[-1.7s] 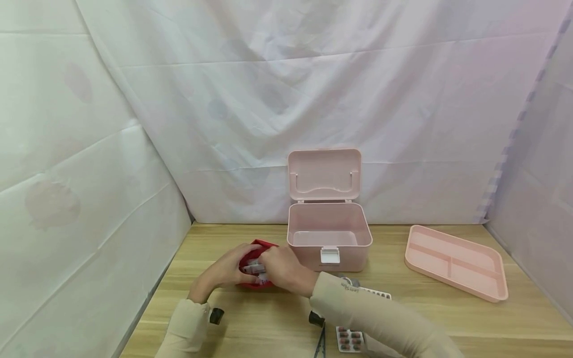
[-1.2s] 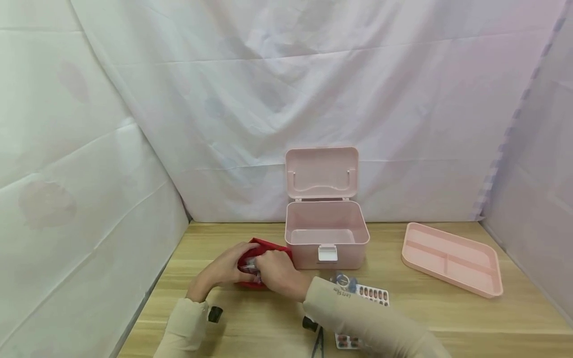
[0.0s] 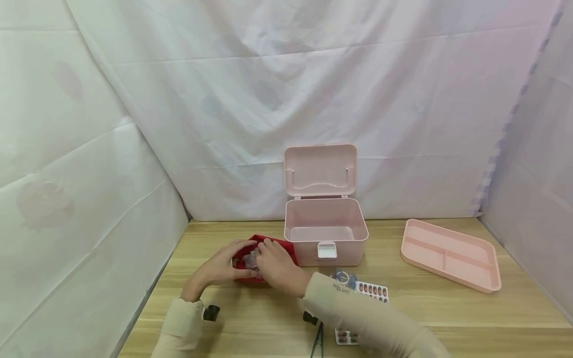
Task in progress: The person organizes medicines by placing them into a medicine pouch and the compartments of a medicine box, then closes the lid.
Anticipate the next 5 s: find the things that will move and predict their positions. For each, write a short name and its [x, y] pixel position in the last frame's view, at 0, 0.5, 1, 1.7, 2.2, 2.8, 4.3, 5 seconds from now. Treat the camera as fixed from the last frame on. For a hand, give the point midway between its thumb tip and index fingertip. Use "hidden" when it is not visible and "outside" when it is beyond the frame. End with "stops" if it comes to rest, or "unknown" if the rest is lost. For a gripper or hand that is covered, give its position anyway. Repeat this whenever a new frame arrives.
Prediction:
red first aid pouch: [264, 259] [266, 258] [266, 261] [266, 262] [266, 262] [267, 261] [270, 270] [270, 274]
clear packet of medical supplies: [253, 261] [273, 260] stops
left hand: [256, 260] [249, 254] [242, 256] [238, 262] [238, 262] [243, 263] [250, 266] [249, 263]
right hand: [258, 263] [240, 283] [239, 289] [236, 283] [237, 278] [239, 275] [252, 273] [254, 274]

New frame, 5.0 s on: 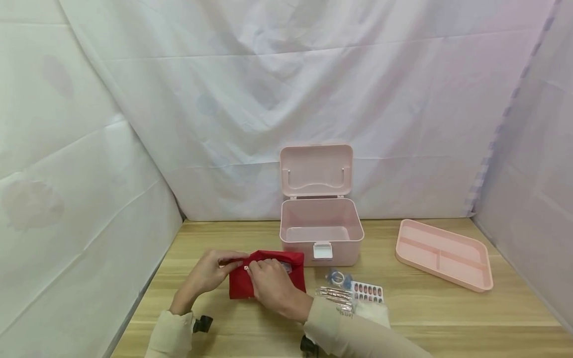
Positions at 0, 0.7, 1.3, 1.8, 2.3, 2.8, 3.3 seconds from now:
left hand: [245, 264] [245, 262] [242, 261] [242, 261] [239, 263] [227, 264] [230, 263]
right hand: [250, 275] [261, 268] [272, 267] [276, 266] [285, 265] [300, 262] [301, 268]

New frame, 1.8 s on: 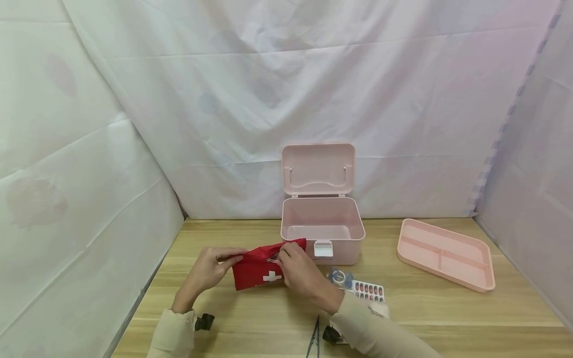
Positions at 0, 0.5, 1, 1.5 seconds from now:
red first aid pouch: [268, 266] [266, 271] [260, 273] [259, 277]
left hand: [243, 260] [240, 262] [228, 262] [231, 261]
right hand: [277, 264] [286, 263] [301, 261] [301, 267]

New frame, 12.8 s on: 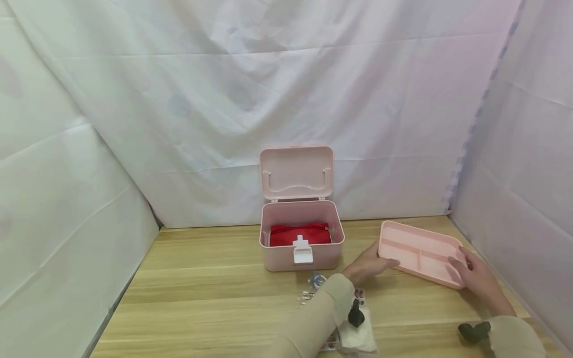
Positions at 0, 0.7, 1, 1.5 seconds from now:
pink divided tray: [422, 254] [422, 255] [421, 250] [416, 239]
left hand: [398, 255] [395, 249] [391, 244] [381, 225]
right hand: [461, 253] [466, 248] [467, 243] [460, 233]

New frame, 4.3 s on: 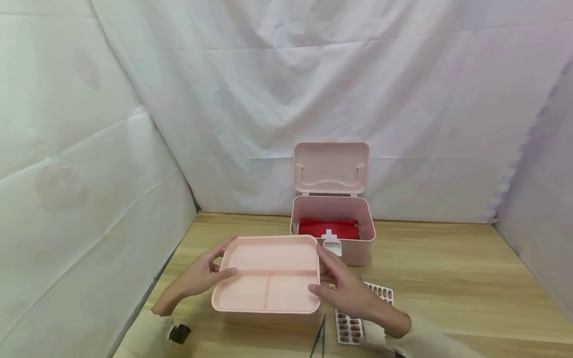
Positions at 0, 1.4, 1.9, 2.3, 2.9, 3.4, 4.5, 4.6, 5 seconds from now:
pink divided tray: [269, 273] [276, 290] [277, 291] [276, 291] [283, 289] stops
left hand: [235, 255] [249, 272] [253, 272] [253, 271] [261, 268] stops
right hand: [311, 265] [311, 281] [314, 280] [331, 276] [357, 272] [357, 273] [349, 277] stops

